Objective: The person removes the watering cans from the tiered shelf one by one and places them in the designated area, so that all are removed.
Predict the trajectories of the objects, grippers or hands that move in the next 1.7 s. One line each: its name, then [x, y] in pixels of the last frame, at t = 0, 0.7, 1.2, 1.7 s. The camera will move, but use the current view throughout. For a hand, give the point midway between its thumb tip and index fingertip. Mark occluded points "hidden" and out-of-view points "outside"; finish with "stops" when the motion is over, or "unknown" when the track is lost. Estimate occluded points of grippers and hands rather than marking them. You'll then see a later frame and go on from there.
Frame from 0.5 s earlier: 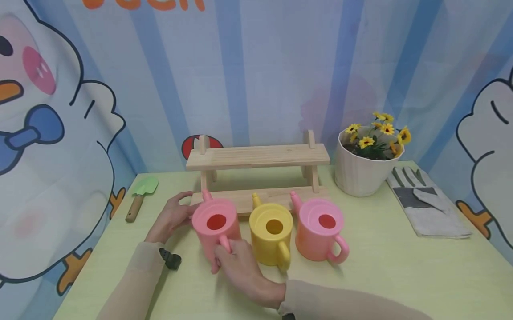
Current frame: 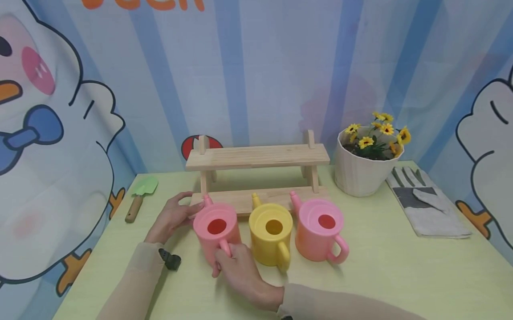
right hand: [219, 252] [219, 256] [218, 254] [231, 262]

